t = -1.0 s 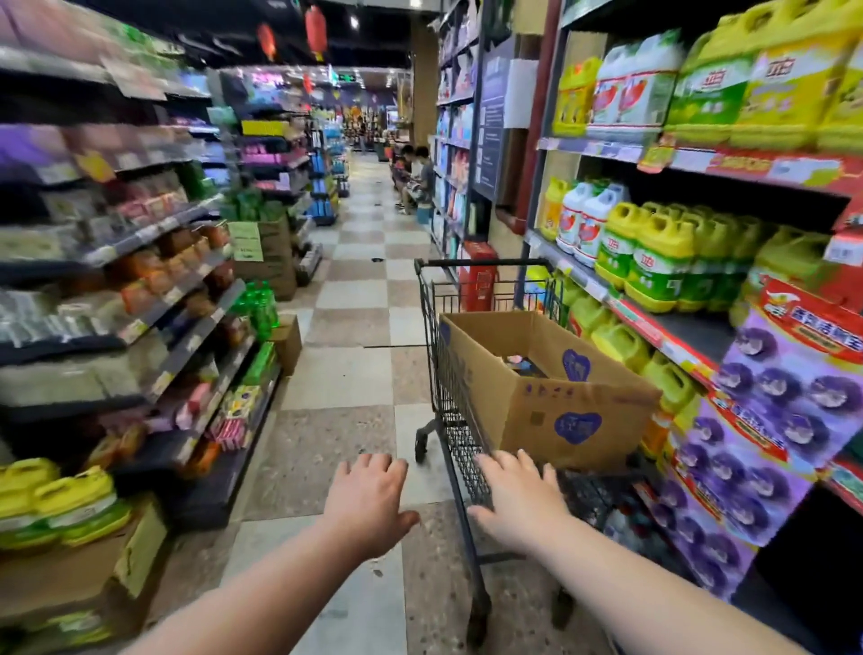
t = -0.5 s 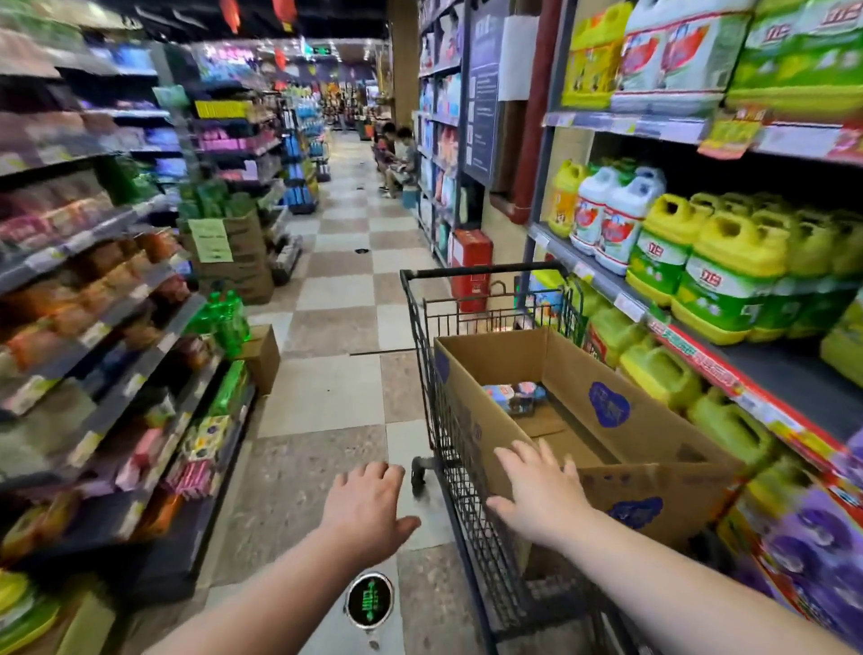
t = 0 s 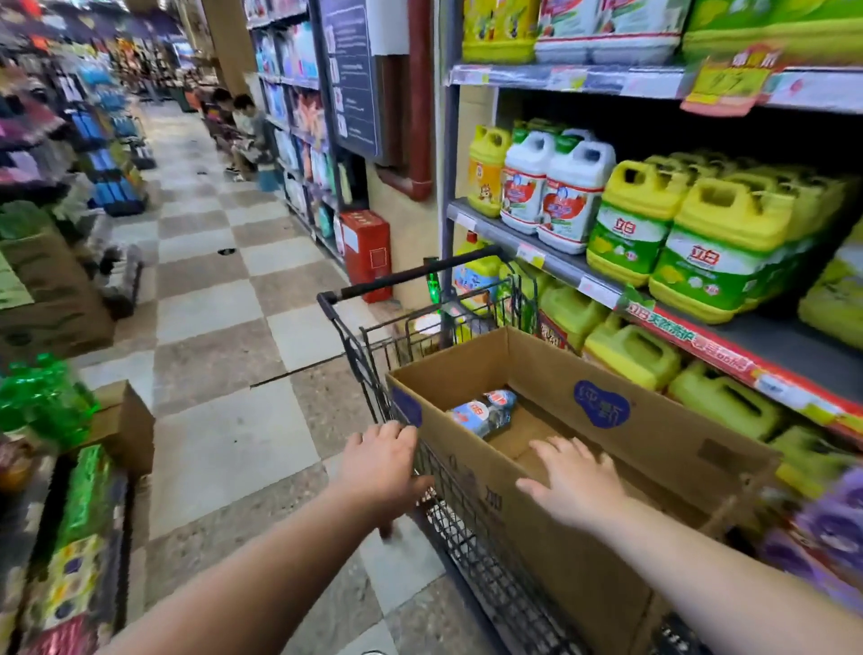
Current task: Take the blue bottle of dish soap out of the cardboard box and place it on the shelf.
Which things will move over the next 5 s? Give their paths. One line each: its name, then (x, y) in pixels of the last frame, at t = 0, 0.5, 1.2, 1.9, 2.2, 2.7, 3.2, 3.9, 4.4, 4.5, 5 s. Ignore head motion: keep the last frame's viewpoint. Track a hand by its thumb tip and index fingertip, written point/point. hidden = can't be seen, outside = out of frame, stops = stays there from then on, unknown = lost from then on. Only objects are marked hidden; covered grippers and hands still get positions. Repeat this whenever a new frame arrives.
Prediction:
blue dish soap pump bottle: (479, 416) (479, 416) (470, 418) (476, 444) (475, 442) (481, 421) (544, 376) outside hidden hidden hidden
left hand: (434, 472)/(415, 429) (443, 384)/(437, 360) (463, 421)/(457, 413) (474, 438)/(462, 436) (475, 440)/(471, 442) (475, 416)/(476, 421) (535, 364)/(531, 359) outside unknown
right hand: (513, 472)/(527, 433) (503, 403)/(517, 386) (485, 408)/(503, 413) (489, 424)/(509, 437) (489, 423)/(511, 438) (502, 399)/(517, 414) (571, 346)/(594, 366) outside unknown

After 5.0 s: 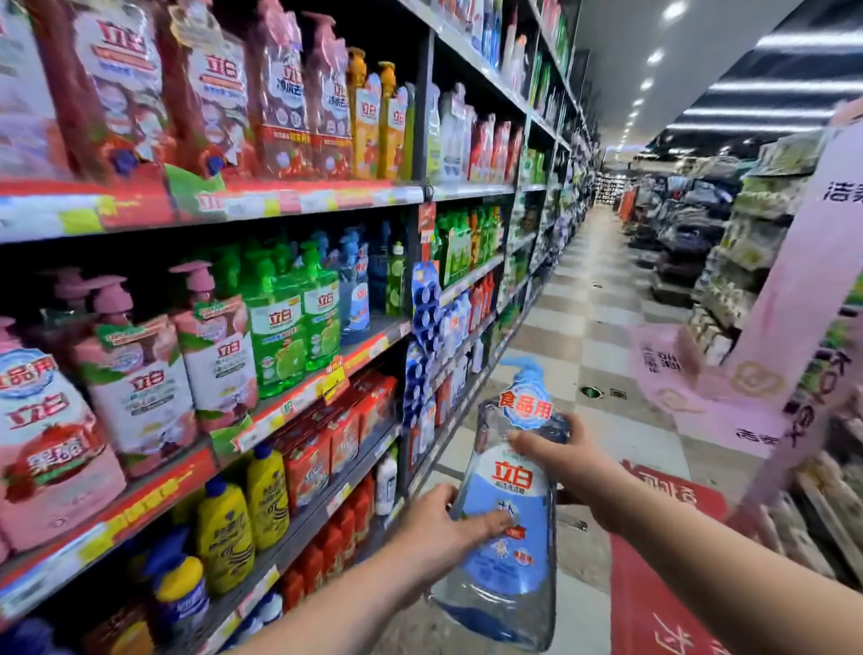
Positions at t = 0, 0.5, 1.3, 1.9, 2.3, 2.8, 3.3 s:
blue dish soap pump bottle: (508, 513) (499, 378) (416, 292) (389, 271) (381, 280) stops
left hand: (520, 517)/(487, 505) (507, 377)/(481, 378) (422, 306)/(401, 303) (369, 269)/(355, 258) (360, 274)/(333, 263) stops
right hand: (505, 439)/(530, 424) (487, 335)/(498, 326) (406, 272)/(411, 250) (381, 266)/(375, 239) (377, 274)/(369, 252) stops

